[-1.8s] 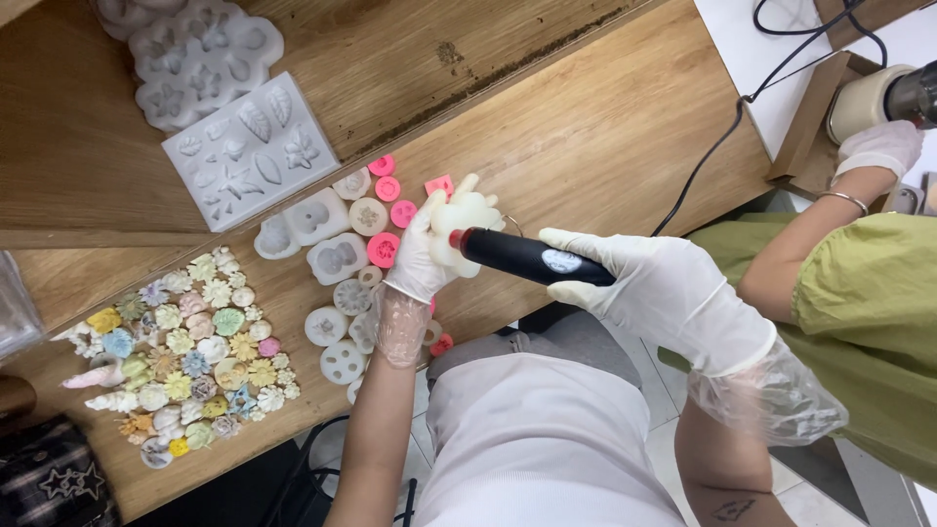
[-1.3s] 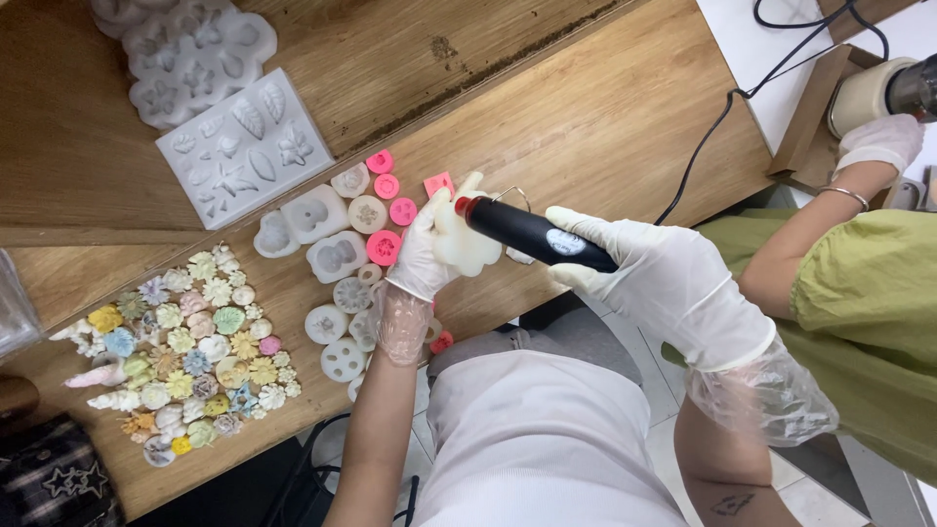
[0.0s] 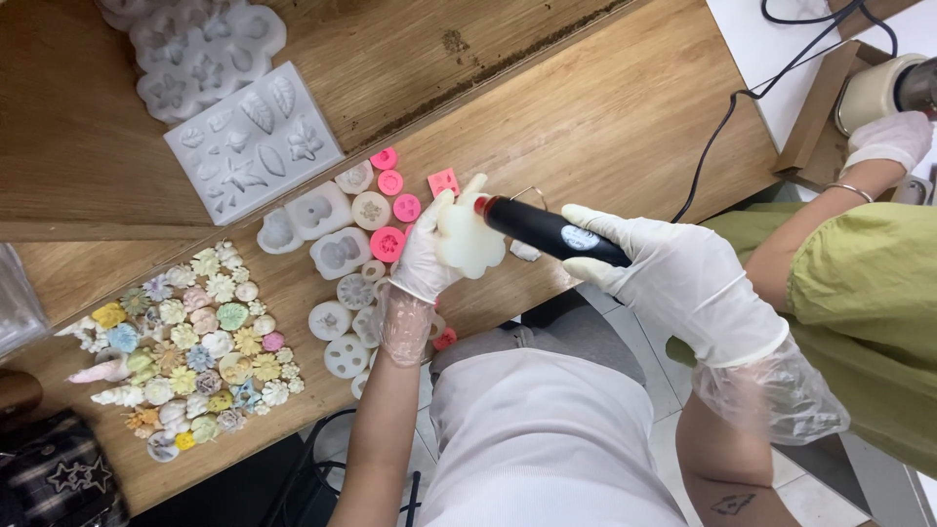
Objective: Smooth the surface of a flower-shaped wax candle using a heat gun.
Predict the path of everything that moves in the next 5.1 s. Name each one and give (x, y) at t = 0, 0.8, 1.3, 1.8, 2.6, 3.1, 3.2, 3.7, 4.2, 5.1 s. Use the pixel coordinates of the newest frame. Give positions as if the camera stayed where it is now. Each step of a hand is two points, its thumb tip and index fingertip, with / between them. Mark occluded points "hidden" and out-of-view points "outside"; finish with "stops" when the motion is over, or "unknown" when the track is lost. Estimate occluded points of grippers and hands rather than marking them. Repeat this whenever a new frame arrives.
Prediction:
white flower-shaped wax candle: (470, 239) (461, 230) (461, 233) (461, 230) (460, 221) (456, 217) (458, 216) (455, 215) (458, 216) (461, 220)
black heat gun with red nozzle: (549, 233) (559, 240) (552, 242) (553, 239) (561, 274) (551, 273) (555, 271) (546, 278) (548, 264) (528, 239)
left hand: (442, 190)/(485, 176) (426, 187)/(468, 173) (428, 188)/(471, 174) (427, 187)/(469, 172) (425, 180)/(465, 164) (421, 177)/(462, 161) (419, 177)/(462, 160) (418, 176)/(461, 159) (422, 177)/(463, 161) (427, 181)/(466, 165)
right hand: (576, 265)/(580, 199) (575, 278)/(576, 219) (580, 277)/(581, 218) (579, 272)/(584, 216) (577, 300)/(581, 245) (581, 294)/(582, 234) (580, 299)/(581, 238) (577, 299)/(574, 241) (579, 285)/(582, 225) (562, 270)/(563, 206)

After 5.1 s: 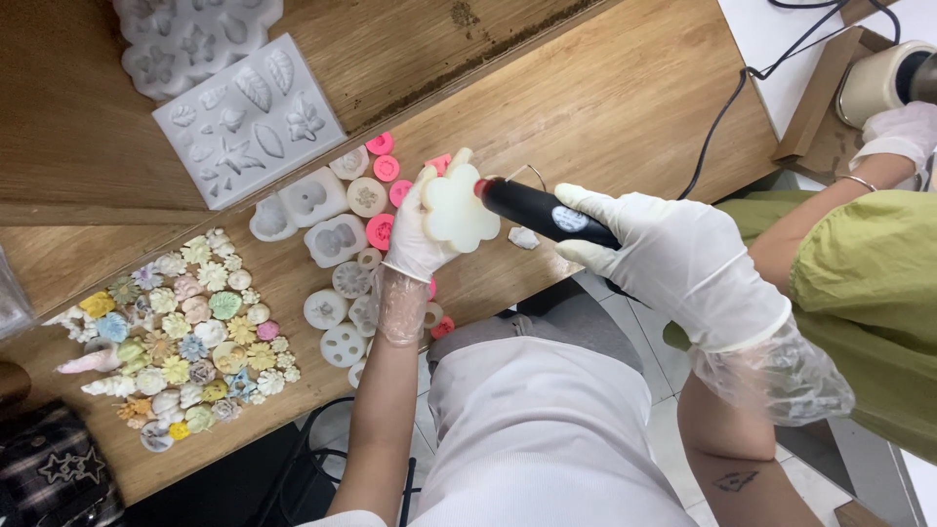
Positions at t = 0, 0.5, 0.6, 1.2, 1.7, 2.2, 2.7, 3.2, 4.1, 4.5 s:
white flower-shaped wax candle: (460, 208) (463, 209) (463, 212) (464, 222) (471, 257) (453, 266) (461, 228) (491, 224) (507, 210) (513, 210)
black heat gun with red nozzle: (546, 214) (545, 231) (564, 224) (581, 162) (618, 112) (584, 116) (606, 116) stops
small crumpled white tissue: (523, 237) (523, 237) (523, 237) (523, 237) (523, 237) (523, 237) (537, 239) (504, 177) (507, 222) (515, 244)
left hand: (425, 167)/(465, 151) (428, 173)/(469, 158) (427, 172)/(470, 157) (428, 188)/(466, 168) (429, 233)/(474, 211) (409, 252)/(446, 218) (406, 200)/(454, 177) (456, 168)/(499, 182) (477, 167)/(528, 156) (482, 169)/(534, 160)
right hand: (566, 255)/(567, 190) (571, 259)/(556, 195) (573, 267)/(558, 207) (610, 208)/(596, 163) (631, 136)/(609, 141) (600, 147)/(607, 136) (529, 238)/(538, 230) (517, 185)/(512, 160) (513, 232)/(501, 217) (520, 258)/(508, 243)

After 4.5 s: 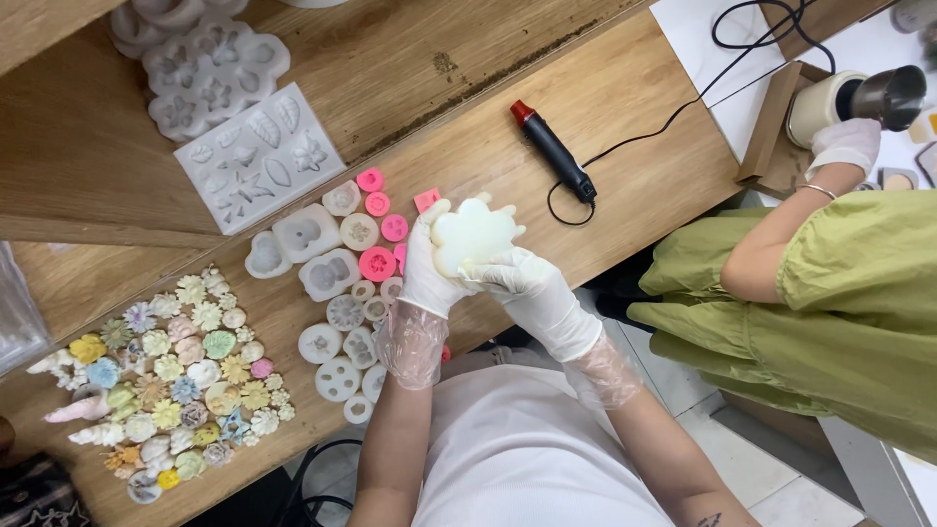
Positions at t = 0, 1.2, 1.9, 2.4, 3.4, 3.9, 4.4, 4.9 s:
white flower-shaped wax candle: (473, 240) (479, 250) (467, 248) (463, 246) (463, 233) (468, 235) (469, 268) (470, 272)
small crumpled white tissue: (470, 271) (486, 215) hidden hidden hidden hidden hidden (482, 230)
left hand: (441, 204)/(490, 194) (452, 197)/(497, 190) (451, 197)/(497, 189) (446, 194)/(492, 185) (436, 194)/(490, 191) (439, 194)/(496, 189) (451, 216)/(505, 214) (443, 224)/(470, 224)
right hand: (481, 285)/(467, 271) (490, 244)/(484, 225) (458, 248)/(443, 217) (472, 263)/(445, 231) (459, 285)/(431, 268) (477, 295)/(435, 277) (501, 273)/(473, 233) (508, 266)/(479, 233)

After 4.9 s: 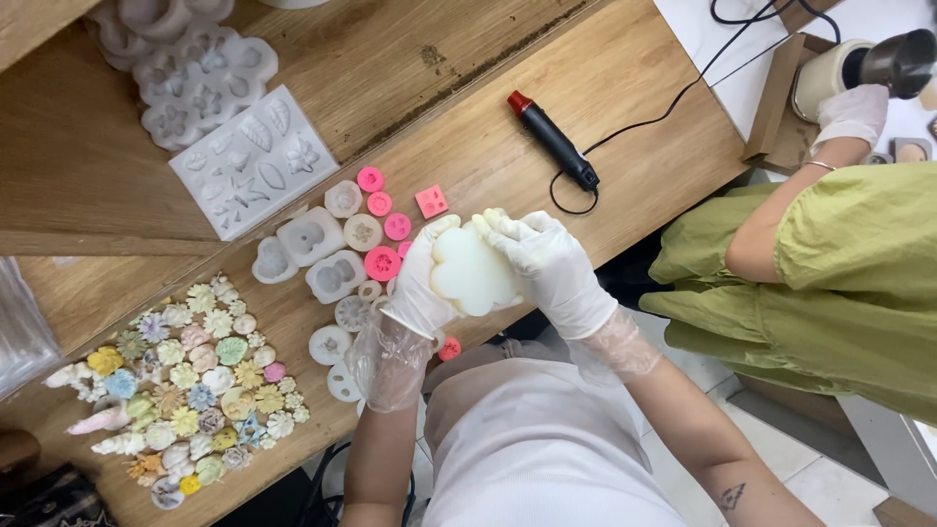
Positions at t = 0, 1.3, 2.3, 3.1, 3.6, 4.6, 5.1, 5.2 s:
white flower-shaped wax candle: (476, 268) (465, 259) (447, 221) (466, 226) (473, 228) (466, 232) (469, 236) (462, 230)
small crumpled white tissue: (483, 224) (490, 270) (486, 272) (541, 233) (521, 217) (511, 222) (512, 270) (512, 265)
left hand: (446, 221)/(473, 220) (435, 222)/(491, 211) (396, 200)/(451, 166) (407, 192)/(475, 159) (412, 194)/(476, 160) (410, 199)/(467, 164) (412, 206)/(479, 179) (399, 194)/(476, 174)
right hand: (513, 260)/(482, 228) (520, 286)/(490, 262) (508, 296)/(475, 268) (551, 233)/(535, 212) (521, 231)/(529, 195) (517, 238)/(502, 214) (522, 284)/(506, 268) (521, 283)/(509, 264)

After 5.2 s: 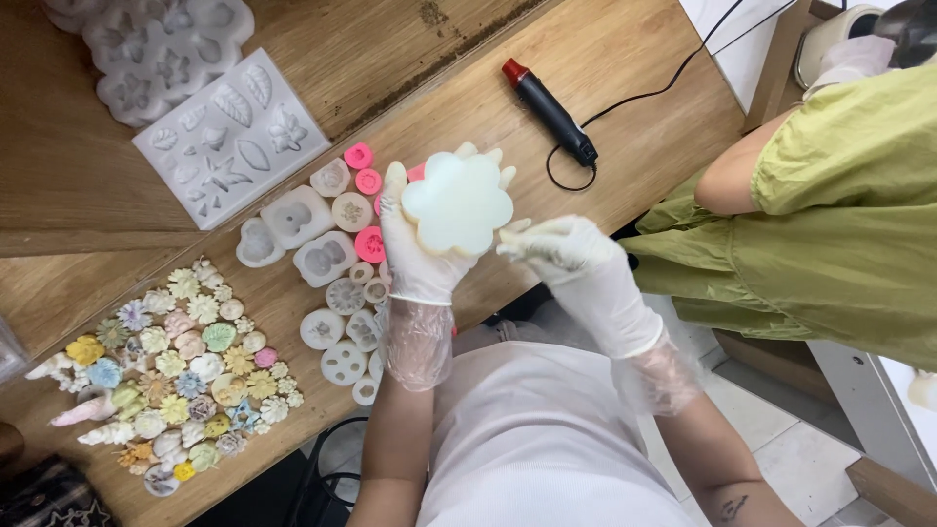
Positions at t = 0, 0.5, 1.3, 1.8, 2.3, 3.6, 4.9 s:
white flower-shaped wax candle: (457, 203) (464, 198) (450, 187) (472, 206) (482, 216) (438, 264) (507, 227)
small crumpled white tissue: (509, 239) (474, 205) (485, 271) (503, 233) (509, 286) (528, 250) (528, 250)
left hand: (390, 166)/(470, 144) (414, 168)/(473, 130) (405, 150)/(454, 116) (419, 185)/(460, 131) (426, 201)/(468, 153) (382, 266)/(418, 242) (458, 212)/(502, 197)
right hand: (519, 257)/(506, 236) (494, 230)/(465, 209) (508, 285)/(486, 272) (511, 250)/(507, 234) (524, 294)/(515, 281) (620, 161)/(657, 133) (553, 240)/(544, 206)

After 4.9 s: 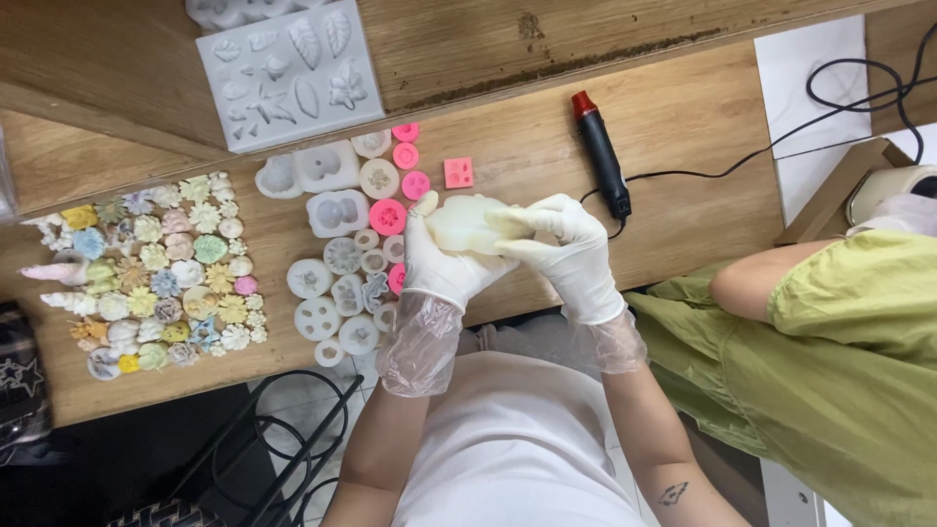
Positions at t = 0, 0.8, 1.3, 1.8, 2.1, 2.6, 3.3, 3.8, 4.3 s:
white flower-shaped wax candle: (471, 224) (464, 211) (446, 216) (431, 219) (407, 189) (419, 182) (434, 186) (439, 187) (438, 174)
black heat gun with red nozzle: (600, 155) (600, 155) (600, 155) (600, 160) (587, 189) (521, 258) (537, 273) (541, 272) (540, 280)
left hand: (430, 194)/(475, 194) (411, 167)/(472, 152) (396, 177)/(447, 166) (383, 182)/(428, 170) (341, 157)/(396, 139) (364, 161)/(399, 148) (380, 159)/(404, 159) (390, 162)/(414, 162) (386, 148)/(420, 127)
right hand: (502, 249)/(503, 214) (657, 205)/(579, 186) (625, 225)/(664, 200) (592, 210)/(609, 199) (598, 232)/(587, 184) (549, 329)/(546, 255) (545, 330)/(548, 267) (551, 327)/(558, 265) (560, 332)/(554, 268)

